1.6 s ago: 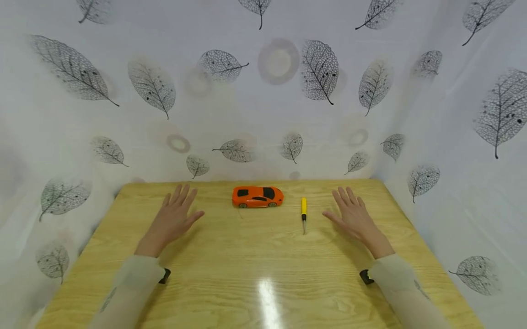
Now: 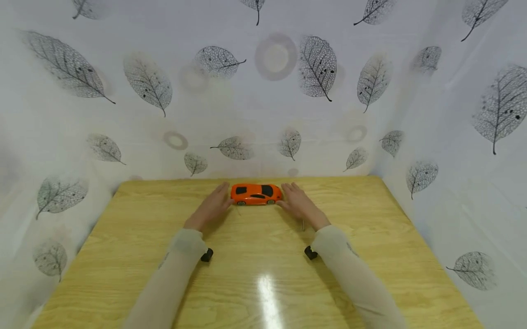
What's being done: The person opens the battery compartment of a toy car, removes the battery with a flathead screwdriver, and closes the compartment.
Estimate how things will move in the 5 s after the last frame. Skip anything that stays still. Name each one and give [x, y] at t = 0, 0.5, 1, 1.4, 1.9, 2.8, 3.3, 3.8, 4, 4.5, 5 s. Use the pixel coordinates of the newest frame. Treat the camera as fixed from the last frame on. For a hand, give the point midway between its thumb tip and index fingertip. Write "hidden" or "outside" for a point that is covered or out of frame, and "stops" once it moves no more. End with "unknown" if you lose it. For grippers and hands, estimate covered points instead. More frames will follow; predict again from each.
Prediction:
orange toy car: [256, 194] [255, 194] [254, 194] [254, 196] [255, 203] [255, 218] [256, 224] [256, 231] [256, 235] [257, 241] [257, 244]
left hand: [230, 191] [235, 191] [236, 193] [236, 195] [236, 202] [235, 218] [235, 224] [234, 232] [234, 236] [234, 243] [234, 248]
right hand: [278, 193] [272, 195] [272, 195] [271, 199] [274, 210] [276, 224] [277, 229] [278, 233] [279, 237] [280, 242] [282, 247]

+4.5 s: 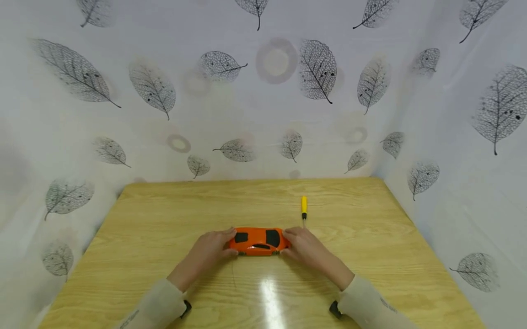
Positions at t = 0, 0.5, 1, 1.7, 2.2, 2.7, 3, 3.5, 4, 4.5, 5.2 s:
orange toy car: [259, 241] [259, 245] [259, 245] [259, 245] [259, 243] [259, 241] [259, 240] [259, 237] [259, 229] [261, 224] [261, 222]
left hand: [236, 243] [236, 249] [237, 248] [236, 246] [235, 242] [235, 240] [235, 239] [235, 235] [235, 226] [237, 221] [239, 217]
right hand: [282, 242] [283, 247] [283, 248] [282, 249] [282, 247] [281, 244] [282, 242] [283, 237] [284, 230] [284, 224] [285, 219]

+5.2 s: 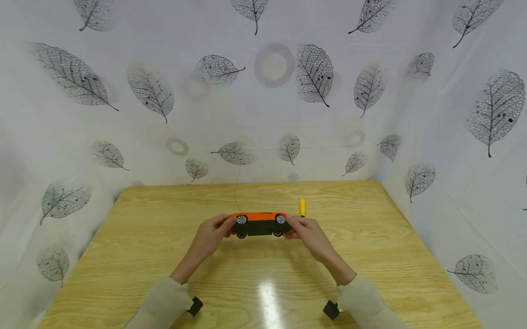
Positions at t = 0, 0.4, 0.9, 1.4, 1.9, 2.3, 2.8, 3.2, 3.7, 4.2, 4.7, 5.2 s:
orange toy car: [259, 225] [259, 227] [260, 231] [260, 232] [260, 231] [261, 231] [259, 233] [260, 233] [261, 233] [258, 232] [259, 234] [260, 236]
left hand: [237, 220] [236, 222] [231, 228] [235, 219] [236, 218] [240, 223] [240, 232] [240, 235] [242, 235] [239, 234] [241, 235] [243, 237]
right hand: [283, 221] [283, 223] [283, 225] [282, 220] [280, 223] [280, 230] [279, 231] [279, 232] [281, 231] [280, 224] [274, 233] [273, 237]

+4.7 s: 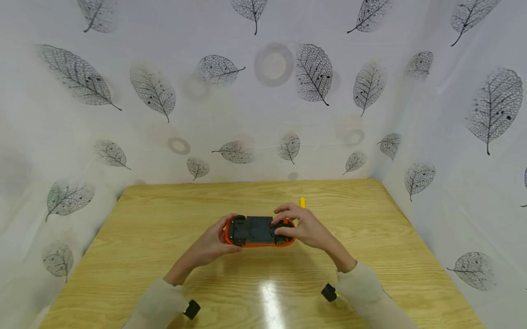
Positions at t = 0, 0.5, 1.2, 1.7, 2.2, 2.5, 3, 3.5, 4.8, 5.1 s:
black battery cover: [260, 229] [261, 232] [260, 231] [259, 230] [260, 230] [260, 228] [259, 228] [263, 223] [321, 200] [333, 199]
right hand: [274, 230] [273, 234] [270, 231] [270, 226] [270, 225] [267, 227] [264, 228] [269, 223] [327, 204] [339, 201]

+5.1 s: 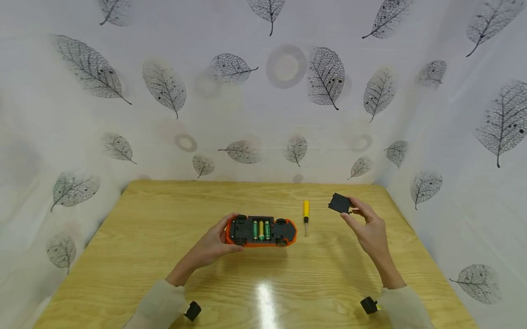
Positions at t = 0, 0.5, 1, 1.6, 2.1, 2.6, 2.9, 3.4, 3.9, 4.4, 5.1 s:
black battery cover: [340, 204] [348, 207] [349, 211] [344, 210] [342, 211] [340, 215] stops
right hand: [346, 206] [354, 210] [354, 213] [351, 211] [347, 211] [345, 214] [344, 216] [343, 218] [342, 219] [344, 215] [334, 206]

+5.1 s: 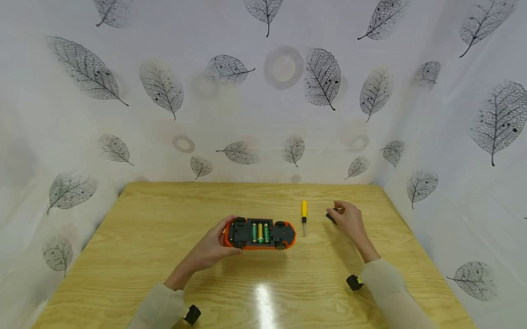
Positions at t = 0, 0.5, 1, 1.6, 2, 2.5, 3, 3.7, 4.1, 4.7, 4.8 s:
yellow-handled screwdriver: [304, 217] [304, 217] [304, 217] [304, 217] [307, 217] [308, 213] [312, 204] [304, 195] [288, 195] [274, 200] [274, 200]
right hand: [332, 206] [318, 205] [308, 206] [302, 213] [302, 214] [304, 202] [309, 193] [305, 184] [290, 186] [276, 192] [275, 194]

